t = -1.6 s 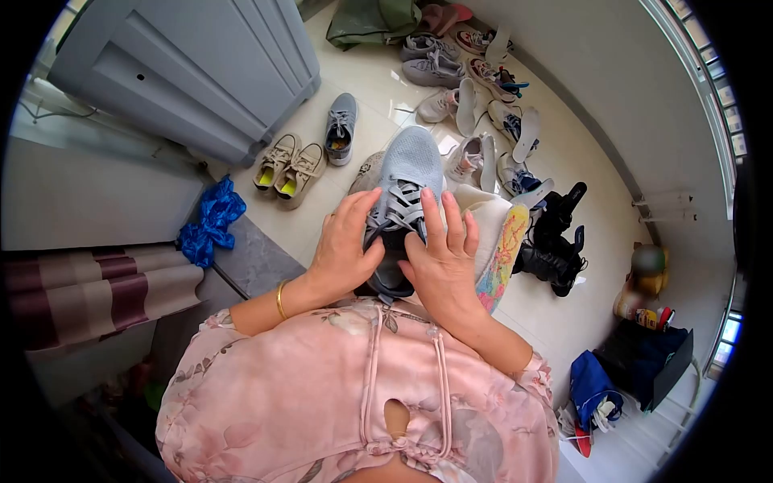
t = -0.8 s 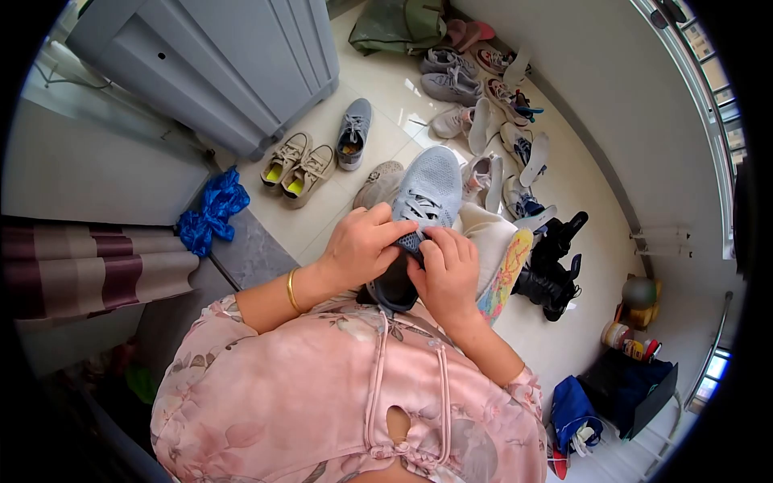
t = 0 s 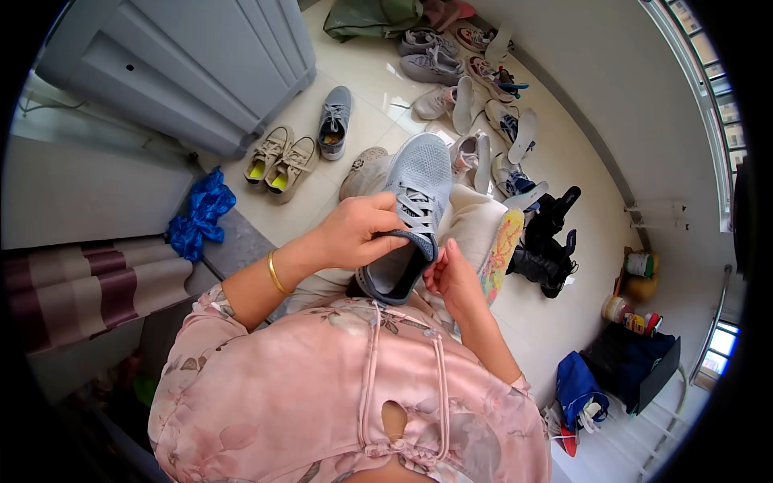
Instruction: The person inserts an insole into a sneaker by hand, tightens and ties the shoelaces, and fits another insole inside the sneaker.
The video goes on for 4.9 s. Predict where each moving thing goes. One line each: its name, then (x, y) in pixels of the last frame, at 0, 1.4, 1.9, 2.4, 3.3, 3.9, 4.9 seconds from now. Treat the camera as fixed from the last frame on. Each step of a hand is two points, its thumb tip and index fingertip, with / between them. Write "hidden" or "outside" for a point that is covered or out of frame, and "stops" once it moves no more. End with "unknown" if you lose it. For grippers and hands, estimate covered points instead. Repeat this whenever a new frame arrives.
gray mesh sneaker: (409, 217) (407, 212) (409, 218) (416, 216) (403, 228) (408, 220) (408, 237)
left hand: (398, 244)/(408, 234) (384, 271)/(405, 274) (396, 237)/(411, 230) (369, 203)/(416, 199) (386, 256)/(408, 234) (386, 264)/(412, 236) (433, 227)/(428, 227)
right hand: (449, 241)/(431, 265) (449, 237)/(449, 241) (456, 238)/(449, 222) (477, 264)/(467, 247) (410, 194)/(406, 206) (425, 180)/(417, 185) (430, 190)/(411, 152)

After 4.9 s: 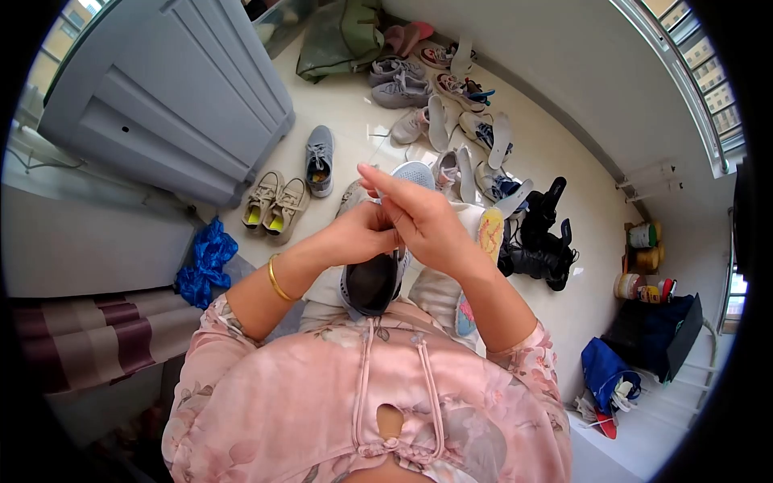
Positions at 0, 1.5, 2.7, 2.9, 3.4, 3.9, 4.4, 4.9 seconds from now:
left hand: (407, 236)/(405, 238) (350, 219)/(353, 227) (403, 235)/(410, 236) (394, 222)/(398, 231) (390, 221)/(390, 224) (381, 231)/(391, 220) (377, 244)/(374, 243) (361, 252)/(361, 249)
right hand: (394, 203)/(370, 173) (443, 255)/(444, 249) (410, 209)/(410, 196) (407, 221)/(417, 200) (393, 239)/(400, 234) (389, 240)/(397, 234) (393, 238)/(393, 231) (387, 259)/(382, 248)

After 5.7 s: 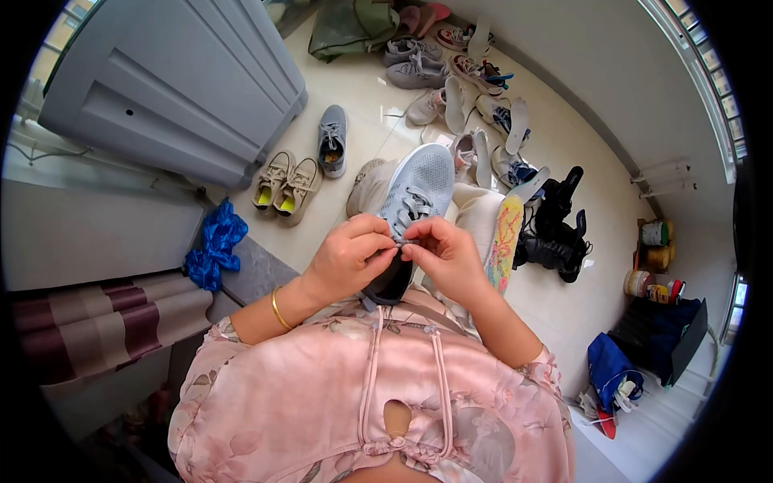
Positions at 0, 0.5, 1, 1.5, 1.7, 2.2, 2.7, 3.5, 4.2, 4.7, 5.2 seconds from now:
left hand: (390, 252)/(389, 245) (376, 263)/(376, 258) (369, 267)/(364, 264) (372, 256)/(369, 257) (365, 250)/(365, 252) (361, 233)/(362, 235) (361, 227)/(363, 229) (361, 223)/(364, 228) (357, 215)/(361, 217) stops
right hand: (407, 248)/(405, 236) (427, 242)/(422, 234) (441, 229)/(440, 223) (399, 246)/(391, 234) (404, 238)/(396, 225) (420, 229)/(419, 219) (423, 229)/(420, 217) (421, 228)/(416, 211) (404, 232)/(403, 226) (404, 243)/(402, 228) (397, 277)/(391, 267)

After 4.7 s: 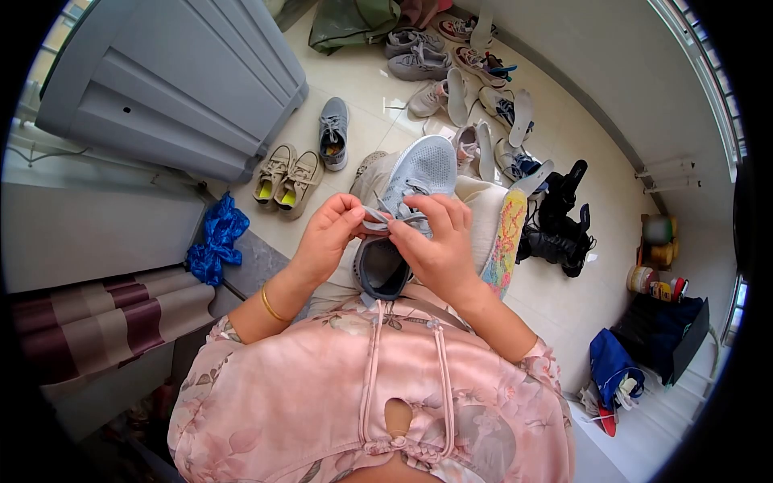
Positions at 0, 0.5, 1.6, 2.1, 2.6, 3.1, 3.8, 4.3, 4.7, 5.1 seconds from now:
left hand: (357, 208)/(360, 210) (357, 211)/(360, 213) (362, 240)/(359, 239) (367, 229)/(366, 228) (361, 236)/(359, 237) (353, 234)/(351, 218) (357, 237)/(348, 188) (378, 246)/(375, 216) (378, 246)/(385, 221) (392, 238)/(399, 211)
right hand: (403, 239)/(401, 224) (396, 273)/(389, 264) (417, 232)/(423, 223) (417, 229)/(417, 221) (434, 219)/(438, 215) (425, 228)/(443, 203) (437, 257)/(447, 224) (411, 260)/(415, 252) (413, 256)/(415, 239) (406, 263)/(412, 249)

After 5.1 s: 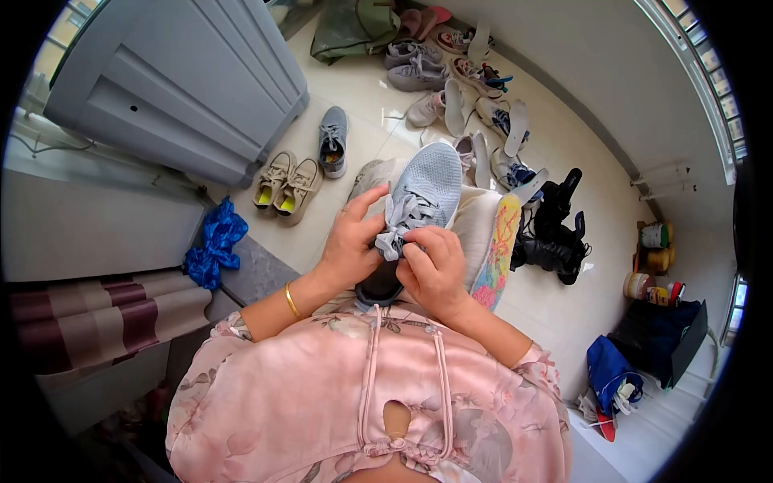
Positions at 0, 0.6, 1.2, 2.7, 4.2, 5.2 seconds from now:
gray mesh sneaker: (411, 221) (390, 206) (411, 203) (406, 192) (408, 190) (415, 199)
colorful patterned insole: (500, 249) (500, 249) (496, 259) (444, 255) (446, 241) hidden
left hand: (389, 237)/(396, 211) (382, 225)/(387, 197) (406, 191)/(401, 173) (432, 224)/(421, 219) (432, 215)/(422, 211) (436, 226)/(422, 224)
right hand: (403, 261)/(409, 246) (414, 228)/(415, 214) (508, 265)/(485, 246) (441, 276)/(452, 235) (454, 271)/(457, 247) (426, 270)/(426, 252)

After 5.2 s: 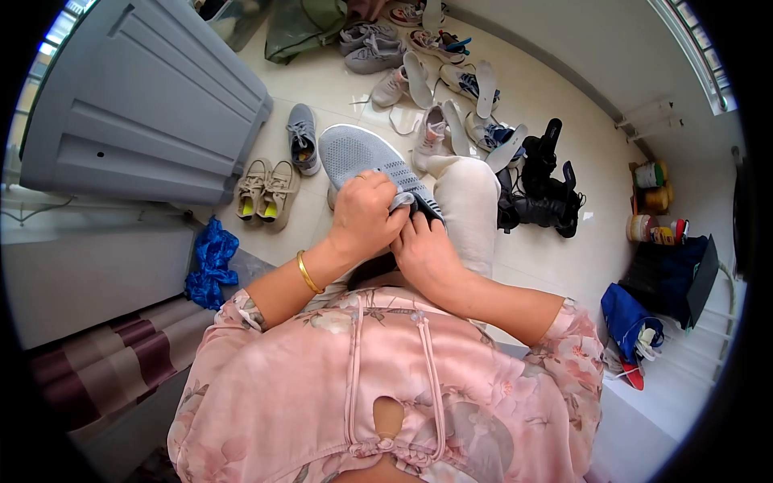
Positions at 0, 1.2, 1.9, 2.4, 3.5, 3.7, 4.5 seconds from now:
gray mesh sneaker: (378, 181) (378, 184) (381, 184) (394, 188) (385, 182) (390, 175) (404, 180)
left hand: (403, 205)/(388, 206) (427, 224)/(427, 216) (420, 209)/(424, 196) (417, 253)/(420, 253) (424, 232)/(420, 227) (428, 246)/(425, 239) (388, 175)/(393, 146)
right hand: (406, 251)/(402, 232) (408, 247)/(404, 229) (445, 270)/(439, 246) (452, 266)/(448, 254) (417, 264)/(407, 246) (386, 236)/(377, 217) (372, 183)/(369, 156)

